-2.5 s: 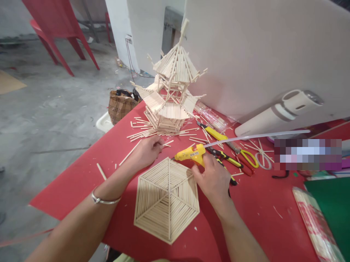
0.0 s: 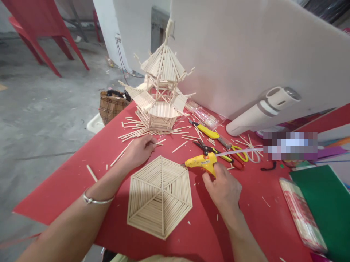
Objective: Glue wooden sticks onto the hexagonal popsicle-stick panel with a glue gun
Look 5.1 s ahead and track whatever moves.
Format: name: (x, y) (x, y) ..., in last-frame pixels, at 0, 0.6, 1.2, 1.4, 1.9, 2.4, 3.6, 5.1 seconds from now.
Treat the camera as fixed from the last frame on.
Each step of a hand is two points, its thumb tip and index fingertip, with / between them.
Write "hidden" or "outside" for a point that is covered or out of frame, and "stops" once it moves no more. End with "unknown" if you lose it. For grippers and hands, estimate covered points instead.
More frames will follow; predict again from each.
yellow glue gun: (206, 162) (200, 159) (208, 163) (210, 163) (214, 165) (214, 165) (223, 171) (234, 190)
short wooden stick: (159, 143) (160, 142) (160, 142) (161, 143) (161, 142) (160, 142) (161, 140) (175, 160)
left hand: (155, 145)/(155, 147) (156, 145)/(157, 147) (156, 146)/(157, 147) (156, 146)/(157, 147) (155, 146)/(157, 147) (155, 146)/(156, 147) (157, 142)/(159, 144) (170, 147)/(169, 152)
right hand: (210, 171)/(212, 166) (205, 168)/(206, 162) (212, 172)/(214, 169) (214, 172)/(216, 170) (217, 175)/(220, 172) (218, 175)/(220, 172) (219, 180)/(222, 179) (186, 165)/(188, 167)

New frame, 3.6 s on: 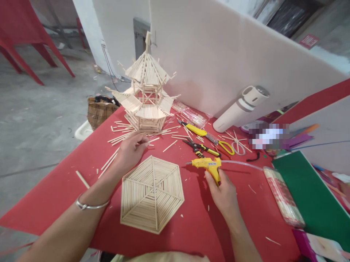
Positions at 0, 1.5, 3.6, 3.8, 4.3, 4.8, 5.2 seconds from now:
yellow glue gun: (211, 165) (218, 180) stops
short wooden stick: (151, 141) (165, 159) (169, 161) stops
left hand: (147, 143)/(149, 145) (160, 147)/(159, 152) (159, 155)/(160, 160) (157, 154)/(159, 158) stops
right hand: (207, 174)/(211, 173) (177, 163)/(179, 165) (184, 165)/(182, 166) stops

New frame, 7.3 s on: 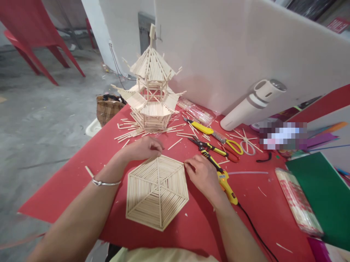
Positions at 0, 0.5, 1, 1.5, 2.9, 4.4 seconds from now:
short wooden stick: (172, 159) (172, 159) (172, 159) (172, 159) (172, 159) (163, 157)
right hand: (187, 164)/(185, 166) (186, 164)/(184, 166) (186, 164)/(184, 166) (186, 164)/(183, 166) (186, 165)/(184, 166) (172, 168)/(167, 160)

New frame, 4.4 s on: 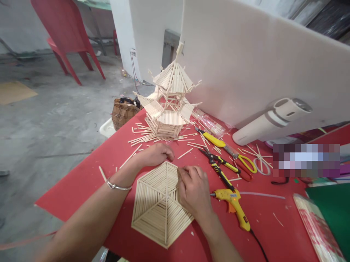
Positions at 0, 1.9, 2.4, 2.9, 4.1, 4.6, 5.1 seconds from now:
hexagonal stick panel: (165, 200) (170, 208) (172, 211) (174, 198) (165, 207) stops
long wooden stick: hidden hidden hidden hidden hidden (175, 142) (180, 171)
left hand: (164, 156)/(173, 162) (137, 223)/(141, 219) (143, 236)/(145, 240) (169, 256)/(169, 261) (173, 143)/(171, 146) (165, 148)/(157, 156) (182, 140)/(183, 141)

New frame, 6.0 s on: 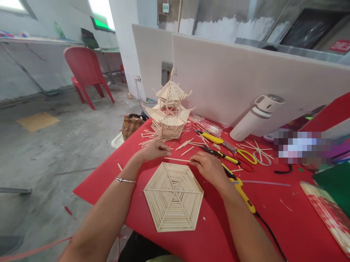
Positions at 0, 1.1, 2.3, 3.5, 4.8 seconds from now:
long wooden stick: (178, 159) (179, 164) (180, 164) (180, 164) (207, 150)
left hand: (171, 154)/(170, 156) (170, 164)/(169, 165) (170, 163)/(169, 164) (170, 163)/(168, 164) (192, 153)/(192, 154)
right hand: (192, 161)/(191, 163) (191, 165)/(189, 166) (191, 164)/(189, 167) (191, 164)/(189, 167) (234, 154)/(229, 152)

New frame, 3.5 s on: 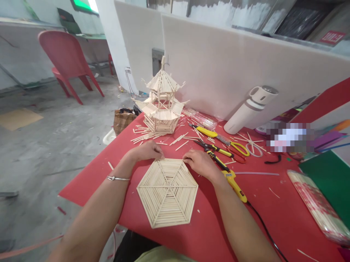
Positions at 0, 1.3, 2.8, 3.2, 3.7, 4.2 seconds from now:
black and yellow cutting pliers: (209, 148) (209, 148) (194, 159) (195, 160) (196, 159) (197, 157)
long wooden stick: (173, 159) (200, 145) (192, 127) (195, 130) (193, 133) (193, 129)
left hand: (163, 159)/(162, 160) (185, 149)/(185, 150) (182, 141)/(179, 142) (181, 143)/(180, 147) (183, 146)/(180, 150) (186, 141)/(181, 146)
right hand: (185, 159)/(183, 162) (227, 148)/(222, 146) (198, 182)/(190, 160) (199, 185)/(194, 166) unknown

